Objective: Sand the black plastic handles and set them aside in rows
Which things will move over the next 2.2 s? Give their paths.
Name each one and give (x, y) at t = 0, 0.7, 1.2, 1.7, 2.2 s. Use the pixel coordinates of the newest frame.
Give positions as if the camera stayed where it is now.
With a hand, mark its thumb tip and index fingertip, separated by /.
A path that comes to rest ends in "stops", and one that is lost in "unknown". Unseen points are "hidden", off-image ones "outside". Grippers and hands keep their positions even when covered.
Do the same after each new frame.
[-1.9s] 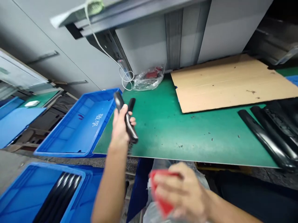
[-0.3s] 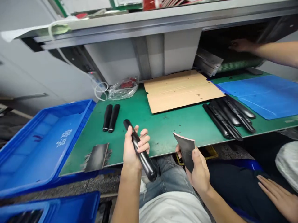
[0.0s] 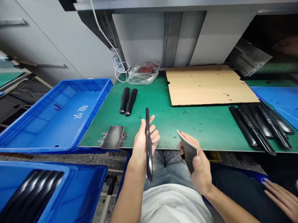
red and grey sanding pad: (208, 143) (188, 123) (200, 123) (186, 130) (141, 181)
black plastic handle: (149, 144) (152, 149) (159, 160) (152, 162) (145, 142)
left hand: (145, 119)/(154, 116) (154, 139)/(162, 137) (154, 138)/(160, 139) (160, 140)/(150, 123) (151, 132)/(146, 122)

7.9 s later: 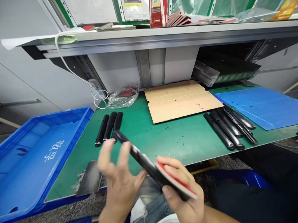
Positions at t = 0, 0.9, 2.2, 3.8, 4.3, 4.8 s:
red and grey sanding pad: (176, 181) (167, 131) outside hidden (163, 144) (155, 136)
black plastic handle: (147, 164) hidden hidden (138, 169) (131, 164) (125, 175)
right hand: (163, 191)/(162, 170) (165, 133)/(157, 125) outside/(124, 222) unknown

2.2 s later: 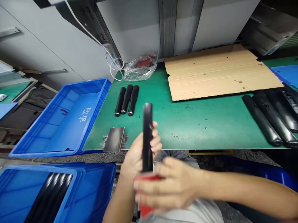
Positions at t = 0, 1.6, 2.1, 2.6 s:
red and grey sanding pad: (148, 193) hidden (190, 123) (180, 113)
black plastic handle: hidden (155, 143) (148, 137) (142, 146)

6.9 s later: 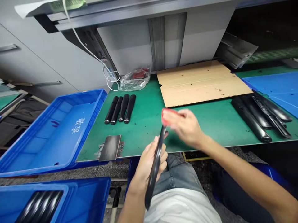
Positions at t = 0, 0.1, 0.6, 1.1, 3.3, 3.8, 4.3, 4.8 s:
red and grey sanding pad: (169, 117) (174, 107) (169, 136) (159, 116) (171, 148) (164, 137) (158, 126) (165, 142)
black plastic handle: hidden (160, 173) (147, 159) (147, 168) (142, 143) (139, 146) (137, 150) (137, 146)
right hand: (171, 136)/(162, 132) (174, 117)/(167, 114) (169, 152)/(164, 129) (160, 129)/(151, 125) (174, 147)/(169, 129) unknown

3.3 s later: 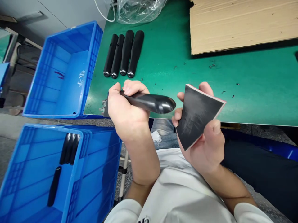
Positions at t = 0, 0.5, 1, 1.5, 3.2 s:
red and grey sanding pad: (197, 116) (188, 95) (180, 73) (197, 104) (159, 138)
black plastic handle: (148, 102) (145, 106) (141, 111) (142, 106) (138, 104)

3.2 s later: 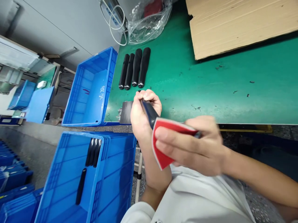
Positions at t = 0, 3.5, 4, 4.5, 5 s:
red and grey sanding pad: (170, 141) (270, 114) hidden outside hidden
black plastic handle: (149, 111) hidden (141, 66) stops
black plastic handle: hidden hidden outside hidden (174, 113)
right hand: (161, 163)/(147, 161) (249, 127)/(292, 90) unknown

